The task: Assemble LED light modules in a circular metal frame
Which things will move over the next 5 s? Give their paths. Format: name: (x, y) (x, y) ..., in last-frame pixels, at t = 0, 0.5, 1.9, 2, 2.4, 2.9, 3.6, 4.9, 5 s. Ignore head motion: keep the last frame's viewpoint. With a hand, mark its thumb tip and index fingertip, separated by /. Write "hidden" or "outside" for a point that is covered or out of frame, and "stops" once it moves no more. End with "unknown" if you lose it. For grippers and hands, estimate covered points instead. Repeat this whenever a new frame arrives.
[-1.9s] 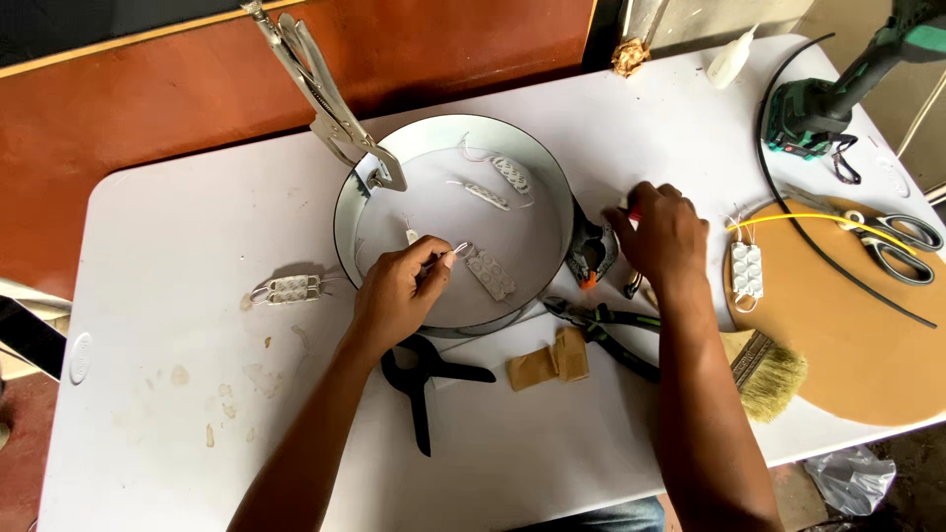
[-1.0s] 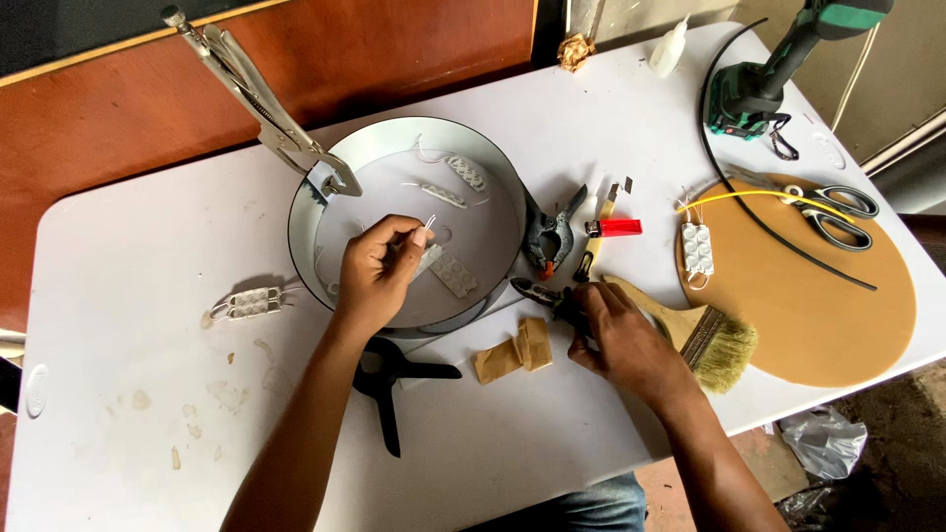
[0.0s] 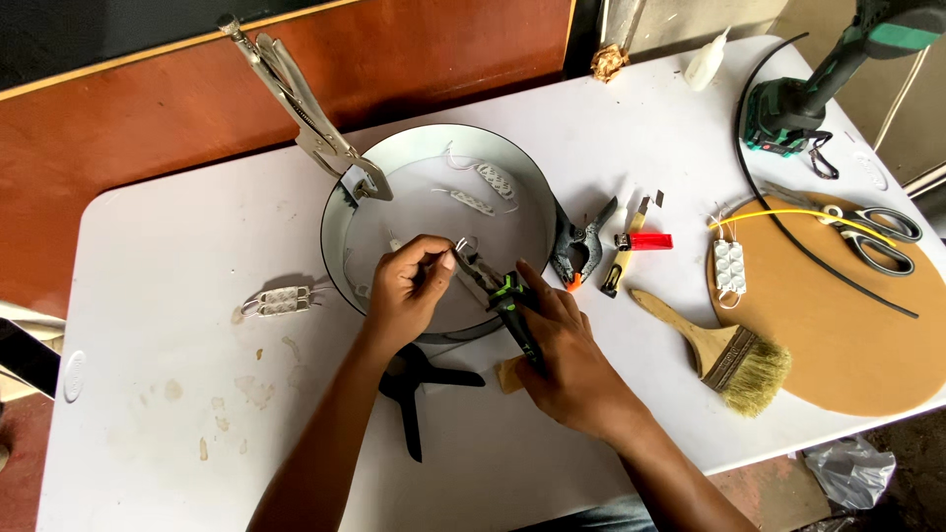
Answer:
red lighter: (645, 241) (645, 241) (645, 241) (645, 241) (645, 241) (630, 253) (482, 235) (476, 243) (475, 243)
green and black cutting pliers: (504, 299) (502, 307) (547, 301) (556, 312) (572, 331) (564, 329) stops
string of white LED modules: (446, 262) (450, 263) (444, 280) (440, 275) (451, 264) (442, 278) stops
left hand: (450, 258)/(455, 265) (459, 265)/(458, 272) (431, 250)/(447, 251) (432, 244)/(446, 244) (455, 255)/(458, 257) (435, 244)/(442, 247) (441, 242)/(425, 227) (455, 251)/(437, 237) (454, 251)/(437, 236)
right hand: (530, 365)/(498, 313) (523, 362)/(516, 331) (546, 342)/(556, 304) (568, 355)/(575, 306) (580, 359)/(581, 315) (637, 271)/(634, 247) (473, 230)/(481, 245) (471, 263)/(476, 238) (470, 262)/(474, 239)

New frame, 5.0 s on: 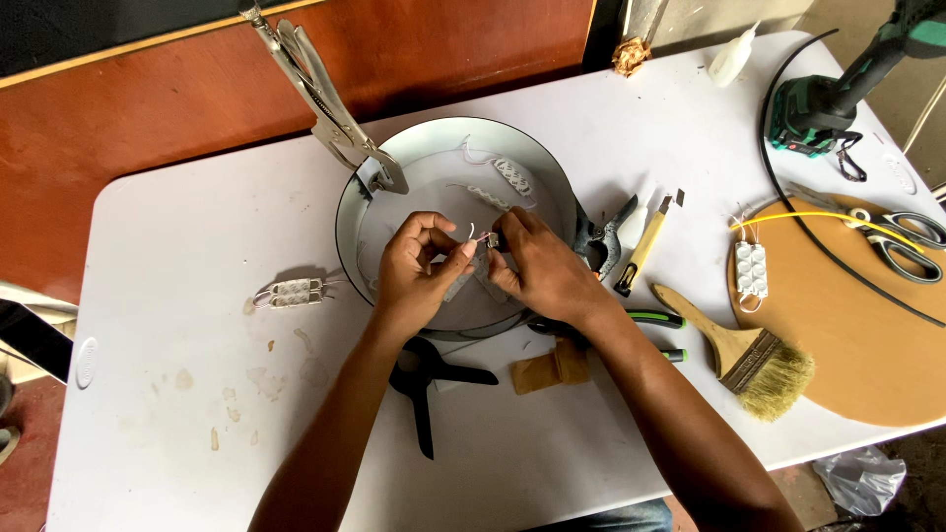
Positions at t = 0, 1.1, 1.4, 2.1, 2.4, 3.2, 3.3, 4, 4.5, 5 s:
red lighter: (495, 239) (551, 229) (559, 214) (519, 273) (589, 216) (510, 251) (509, 252) (501, 252) (502, 252) (524, 266)
left hand: (472, 247)/(454, 231) (482, 260)/(478, 253) (471, 251)/(467, 248) (483, 269)/(482, 262) (466, 267)/(463, 266) (481, 264)/(473, 258) (481, 265)/(476, 259) (484, 260)/(457, 254) (480, 262)/(458, 256) (483, 268)/(485, 259)
right hand: (488, 258)/(492, 235) (526, 212)/(530, 214) (528, 208)/(532, 188) (490, 261)/(496, 260) (563, 207)/(566, 206) (498, 258)/(512, 256) (495, 264)/(508, 254) (494, 268)/(508, 254) (495, 274)/(511, 253) (496, 265)/(495, 258)

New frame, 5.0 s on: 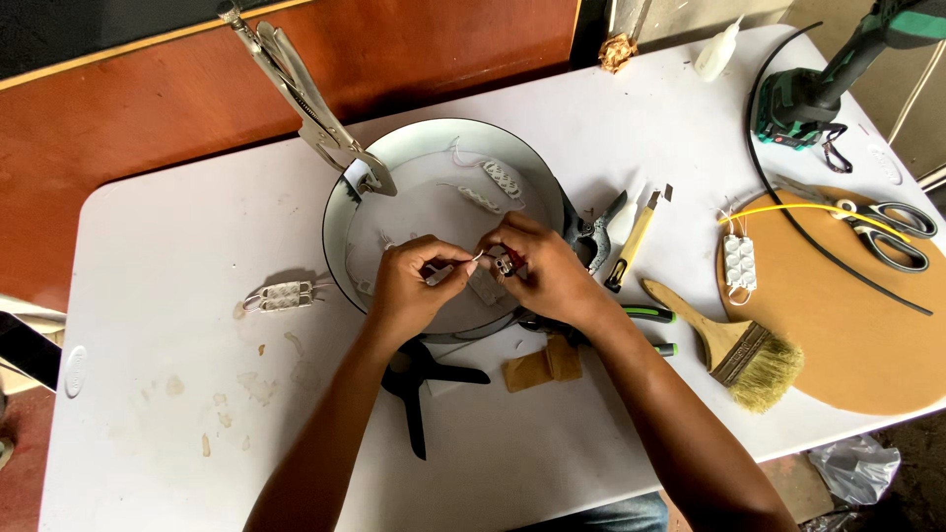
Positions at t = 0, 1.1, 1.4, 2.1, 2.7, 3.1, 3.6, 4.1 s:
red lighter: (508, 263) (691, 189) (608, 226) (630, 272) stops
white LED module: hidden hidden hidden hidden (402, 269) (394, 253) (404, 235) (418, 240)
left hand: (470, 266)/(472, 257) (461, 259)/(457, 257) (428, 229)/(425, 231) (444, 239)/(437, 237) (396, 235)/(386, 232) (402, 268)/(386, 248) (402, 242)/(415, 217) (414, 248)/(428, 227)
right hand: (483, 263)/(482, 256) (668, 154)/(644, 183) (573, 232)/(609, 231) (466, 262)/(467, 216) (433, 238)/(436, 218) (441, 230)/(444, 220) (437, 241)/(438, 223) (438, 241)/(441, 219)

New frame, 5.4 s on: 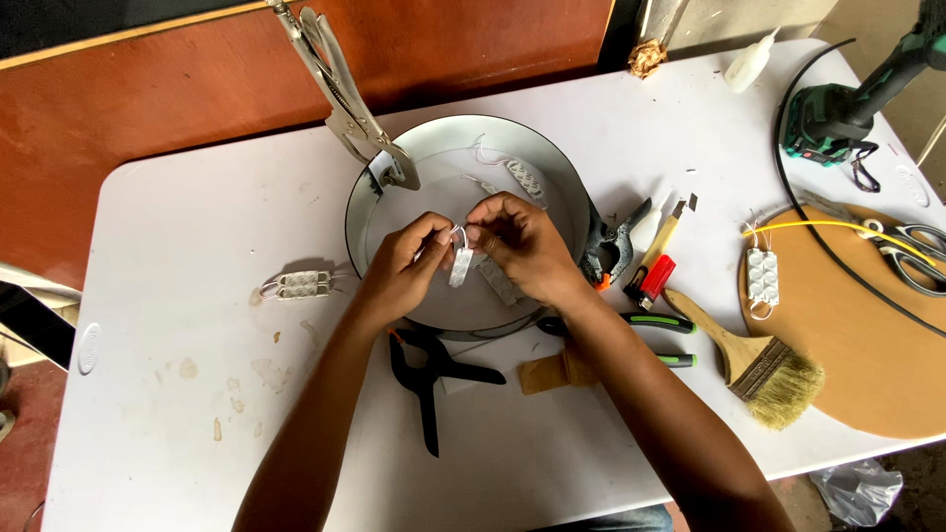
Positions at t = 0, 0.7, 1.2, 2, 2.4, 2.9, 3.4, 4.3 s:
white LED module: (445, 238) (444, 250) (444, 248) (444, 249) (444, 249) (450, 245) (445, 238) (400, 244)
thin yellow tube: (840, 223) (840, 223) (840, 223) (840, 223) (840, 223) (840, 223) (840, 223) (575, 180)
left hand: (446, 231)/(458, 243) (459, 261)/(442, 248) (456, 256)/(445, 244) (452, 244)/(455, 239) (440, 247)/(437, 240) (467, 250)/(457, 237) (460, 240)/(455, 237) (447, 232)/(418, 253)
right hand: (469, 231)/(471, 220) (458, 245)/(453, 224) (461, 246)/(459, 232) (459, 242)/(459, 238) (462, 236)/(460, 238) (467, 228)/(466, 229) (661, 204)/(645, 184) (588, 194)/(586, 194)

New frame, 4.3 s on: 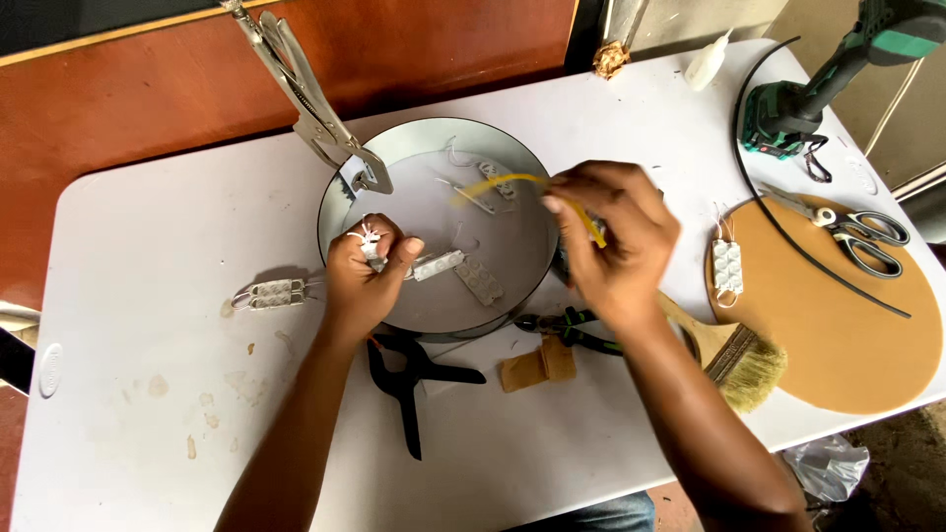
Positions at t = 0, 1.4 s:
string of white LED modules: (426, 266) (444, 275)
white LED module: (371, 250) (390, 250)
thin yellow tube: (538, 180) (433, 248)
right hand: (551, 194)/(549, 193) (591, 356)/(595, 329)

